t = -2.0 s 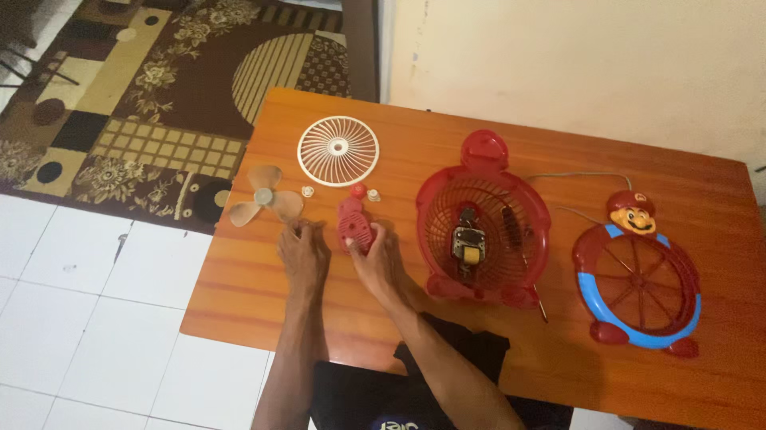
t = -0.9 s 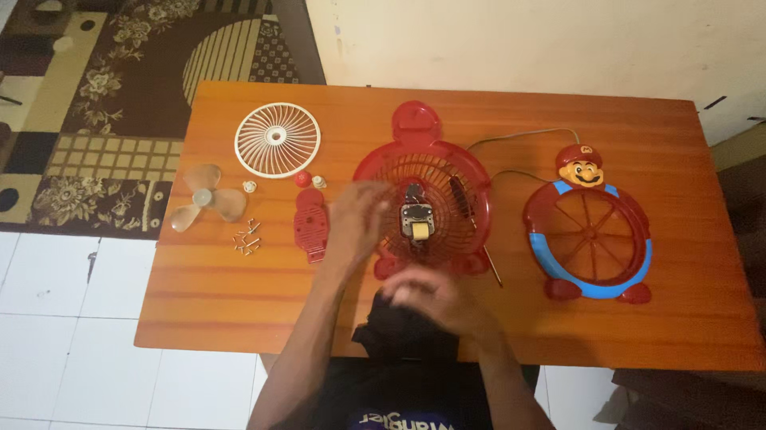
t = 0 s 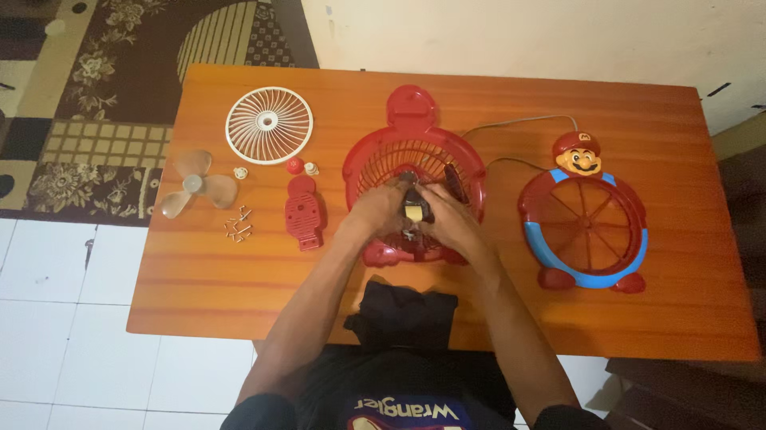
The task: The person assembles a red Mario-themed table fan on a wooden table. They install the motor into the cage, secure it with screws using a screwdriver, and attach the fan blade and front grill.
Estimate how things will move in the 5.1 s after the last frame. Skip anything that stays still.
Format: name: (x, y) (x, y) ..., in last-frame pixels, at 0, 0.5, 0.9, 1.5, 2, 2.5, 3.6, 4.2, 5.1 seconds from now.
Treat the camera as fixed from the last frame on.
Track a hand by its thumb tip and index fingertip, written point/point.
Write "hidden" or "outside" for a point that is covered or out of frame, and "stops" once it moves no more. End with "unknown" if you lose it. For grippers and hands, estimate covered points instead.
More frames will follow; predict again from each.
electric fan motor: (414, 207) (413, 192) (416, 184) (410, 170) (414, 172) (409, 171) (420, 178) stops
black cloth: (403, 315) (403, 315) (403, 315) (391, 310) (421, 290) (487, 207) (492, 211) (480, 226) (480, 234)
left hand: (409, 227)/(408, 184) (414, 187)/(411, 181) (408, 204)/(412, 166) (403, 179)/(401, 147) (407, 182)/(409, 160) (398, 192)/(393, 164) (399, 206)/(397, 208) (403, 208)/(400, 210) (404, 212)/(401, 210)
right hand: (414, 225)/(416, 183) (416, 208)/(419, 177) (418, 194)/(425, 173) (387, 333)/(378, 297) (426, 277)/(422, 262) (428, 204)/(417, 199) (431, 214)/(428, 206) (439, 209)/(426, 206) (444, 213)/(439, 213)

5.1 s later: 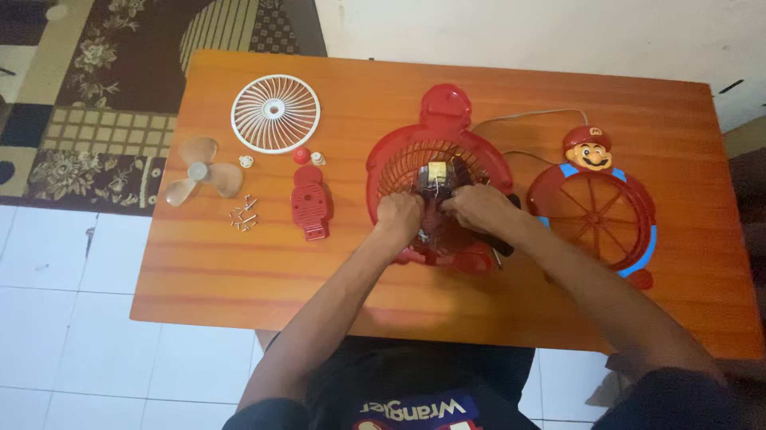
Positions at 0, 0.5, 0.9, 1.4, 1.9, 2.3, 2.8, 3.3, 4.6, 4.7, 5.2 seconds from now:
black cloth: (493, 233) (492, 233) (507, 212) (505, 207) (507, 205) (479, 231) (501, 215) (489, 236) (491, 232) (503, 213) (502, 212)
right hand: (457, 211)/(451, 210) (454, 199)/(453, 192) (459, 212)/(457, 211) (449, 206)/(443, 205) (454, 206)/(451, 204) (450, 206)/(446, 195) (449, 231)/(440, 223) (446, 227)/(443, 212) (445, 231)/(447, 223) (446, 223)/(450, 218) (447, 228)/(445, 228)

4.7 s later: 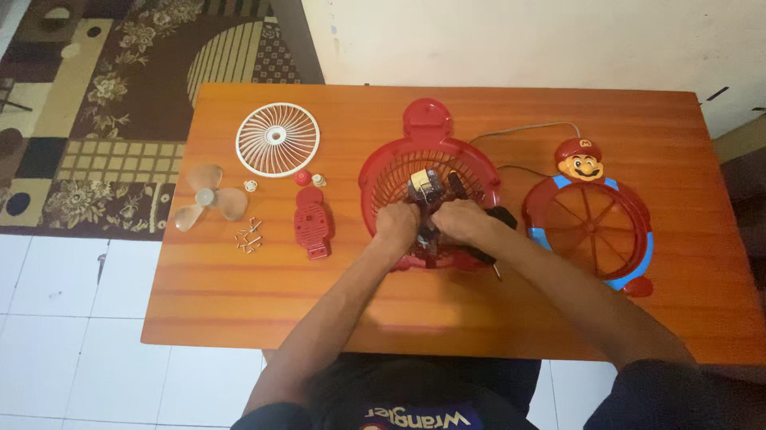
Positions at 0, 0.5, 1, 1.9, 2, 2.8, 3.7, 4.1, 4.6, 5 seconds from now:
black cloth: (496, 222) (494, 221) (490, 223) (489, 248) (493, 255) (493, 252) (498, 239) stops
right hand: (441, 233)/(445, 228) (441, 237)/(440, 237) (435, 247)/(439, 246) (458, 228)/(452, 220) (459, 228)/(452, 227) (453, 236)/(452, 238) (436, 244)/(439, 239) (433, 247)/(431, 243) (429, 255)/(430, 245) (423, 251)/(437, 246)

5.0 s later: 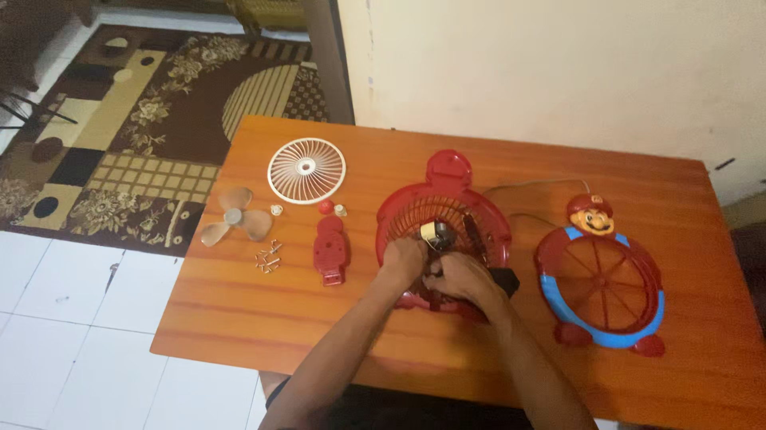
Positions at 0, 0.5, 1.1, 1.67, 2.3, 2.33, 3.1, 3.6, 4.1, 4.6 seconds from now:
electric fan motor: (436, 234) (433, 238) (435, 236) (439, 241) (437, 248) (436, 250) (439, 253) (439, 252) (439, 248) (442, 243)
black cloth: (503, 282) (502, 284) (491, 273) (497, 267) (495, 273) (493, 275) (495, 283) (488, 278) stops
left hand: (420, 251)/(415, 255) (420, 262)/(412, 263) (413, 236)/(421, 231) (417, 243)/(415, 240) (415, 246)/(414, 241) (415, 246)/(414, 239) (415, 245)/(421, 233) (414, 242)/(410, 239) (415, 238)/(411, 236) (418, 230)/(412, 231)
right hand: (430, 285)/(443, 281) (433, 269)/(435, 264) (418, 266)/(421, 265) (434, 271)/(434, 271) (437, 283)/(438, 283) (436, 283)/(439, 283) (431, 284)/(422, 278) (428, 287)/(433, 286) (426, 284)/(422, 278) (427, 278)/(433, 279)

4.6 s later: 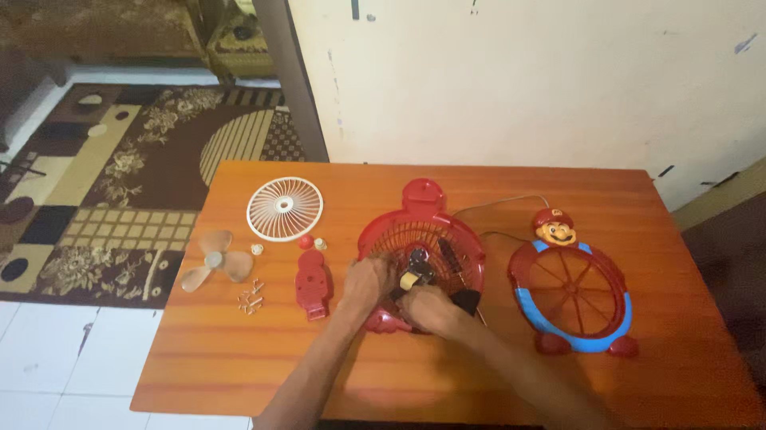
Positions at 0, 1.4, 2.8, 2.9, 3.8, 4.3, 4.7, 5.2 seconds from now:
left hand: (392, 265)/(386, 267) (395, 290)/(392, 291) (395, 288)/(391, 290) (396, 290)/(391, 288) (393, 285)/(392, 285) (392, 292)/(390, 293) (387, 293)/(385, 295) (393, 300)/(388, 287)
right hand: (405, 312)/(412, 313) (400, 314)/(408, 314) (398, 315)/(403, 311) (394, 314)/(394, 309) (400, 317)/(404, 312) (397, 316)/(403, 314) (395, 325)/(393, 319) (393, 324)/(393, 317)

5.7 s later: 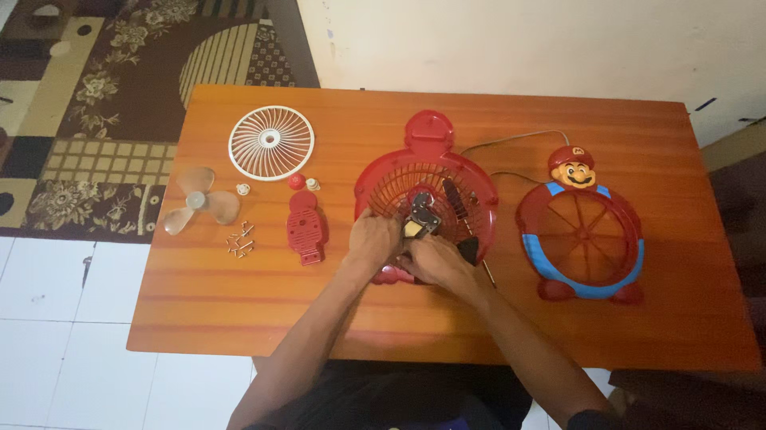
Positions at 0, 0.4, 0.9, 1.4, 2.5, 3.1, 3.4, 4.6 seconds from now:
electric fan motor: (419, 223) (418, 225) (420, 225) (420, 228) (419, 231) (417, 233) (416, 238) (414, 241)
black cloth: (468, 250) (467, 250) (468, 251) (467, 255) (452, 234) (441, 225) (435, 227) (422, 212)
left hand: (399, 237)/(393, 232) (396, 234)/(393, 231) (399, 237)/(394, 229) (399, 235)/(396, 223) (398, 226)/(401, 214) (402, 216)/(400, 219) (404, 216)/(402, 210) (398, 200)/(406, 186)
right hand: (399, 261)/(400, 254) (400, 261)/(402, 254) (400, 262)/(399, 257) (399, 265)/(397, 259) (439, 198)/(439, 194) (433, 198)/(431, 182) (427, 206)/(419, 198) (421, 235)/(440, 197)

